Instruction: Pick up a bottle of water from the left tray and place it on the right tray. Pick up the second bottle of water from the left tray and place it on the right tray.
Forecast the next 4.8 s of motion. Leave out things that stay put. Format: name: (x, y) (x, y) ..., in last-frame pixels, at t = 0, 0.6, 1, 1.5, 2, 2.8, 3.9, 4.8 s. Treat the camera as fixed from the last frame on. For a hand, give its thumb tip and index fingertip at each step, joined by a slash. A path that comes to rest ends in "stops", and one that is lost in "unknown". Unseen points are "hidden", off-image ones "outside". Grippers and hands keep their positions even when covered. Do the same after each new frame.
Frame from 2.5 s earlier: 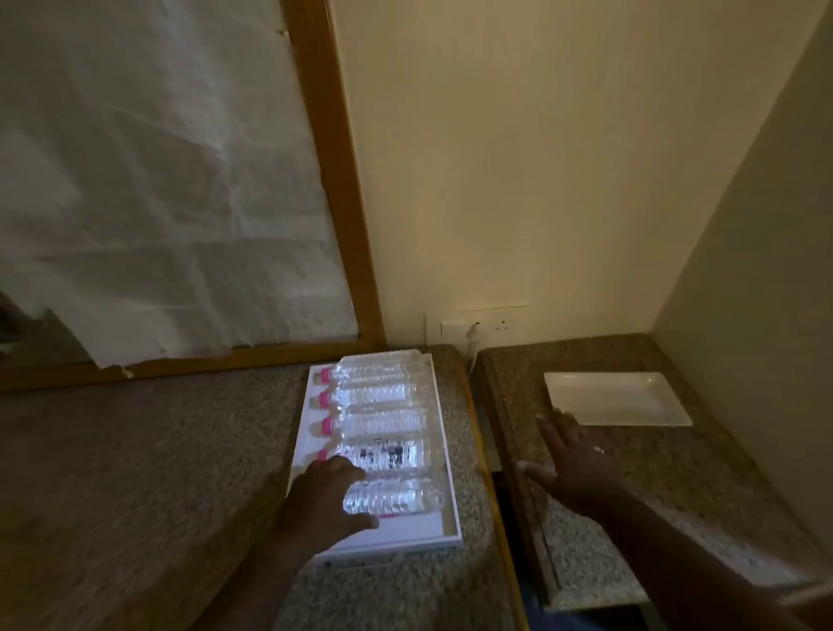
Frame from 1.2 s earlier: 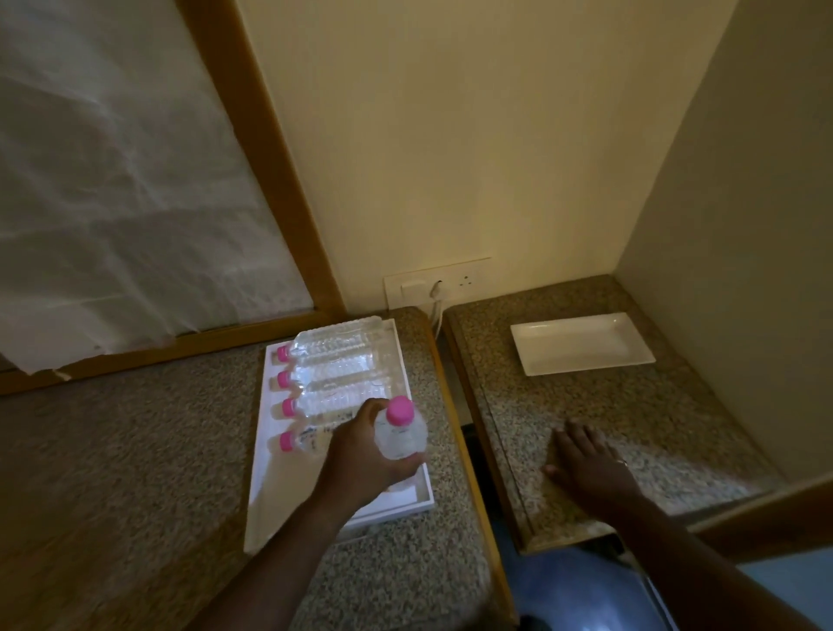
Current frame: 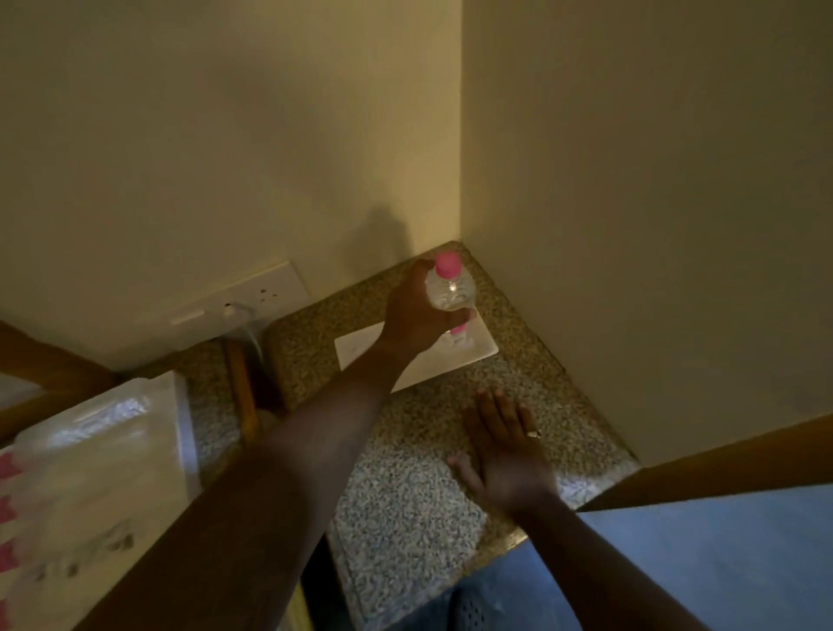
clear water bottle with pink cap: (72, 572) (72, 572) (72, 572) (93, 566) (127, 588) outside (153, 474) (410, 313)
left hand: (477, 314)/(441, 269) (471, 328)/(428, 272) (326, 418)/(284, 362) (155, 577)/(113, 524) outside/(87, 575) outside (178, 505)/(136, 438) (432, 336)/(404, 285)
right hand: (452, 454)/(469, 407) (455, 451)/(474, 403) (402, 480)/(423, 435) (339, 517)/(362, 461) (336, 517)/(363, 460) (328, 519)/(361, 452) (418, 489)/(441, 430) (443, 465)/(462, 415)

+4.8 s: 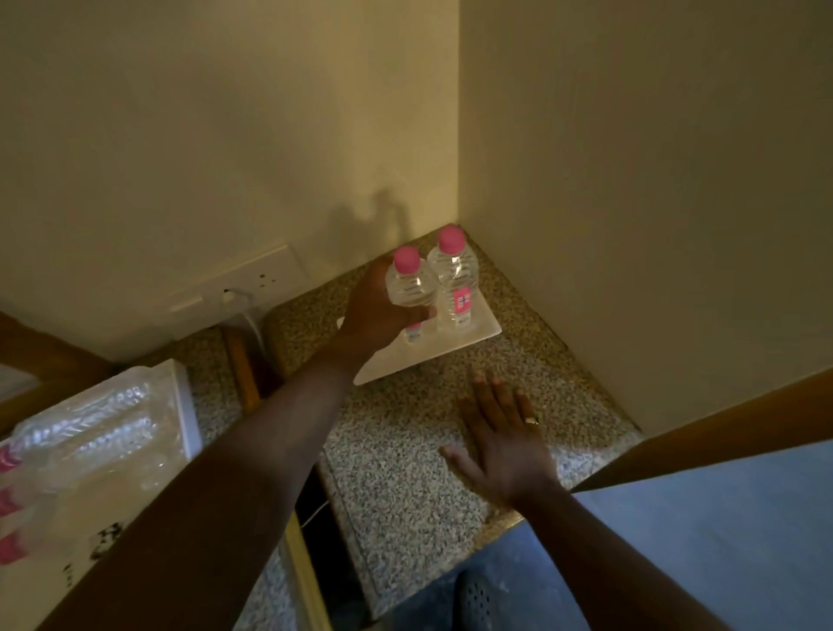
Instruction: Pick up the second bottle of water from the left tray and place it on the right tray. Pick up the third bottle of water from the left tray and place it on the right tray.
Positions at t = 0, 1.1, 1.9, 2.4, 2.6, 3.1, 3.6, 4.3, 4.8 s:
clear water bottle with pink cap: (85, 501) (85, 501) (119, 561) (77, 605) (16, 612) (90, 548) (112, 505) (354, 296) (368, 304)
left hand: (435, 315)/(404, 265) (181, 530)/(149, 479) (94, 611)/(70, 542) outside/(17, 592) outside (105, 578)/(55, 503) (135, 542)/(95, 457) (381, 318)/(346, 272) (390, 332)/(359, 279)
right hand: (449, 444)/(466, 395) (355, 493)/(373, 436) (349, 496)/(370, 435) (357, 492)/(367, 435) (357, 489)/(367, 435) (349, 495)/(368, 436) (361, 489)/(396, 433) (407, 454)/(435, 407) (409, 446)/(438, 392)

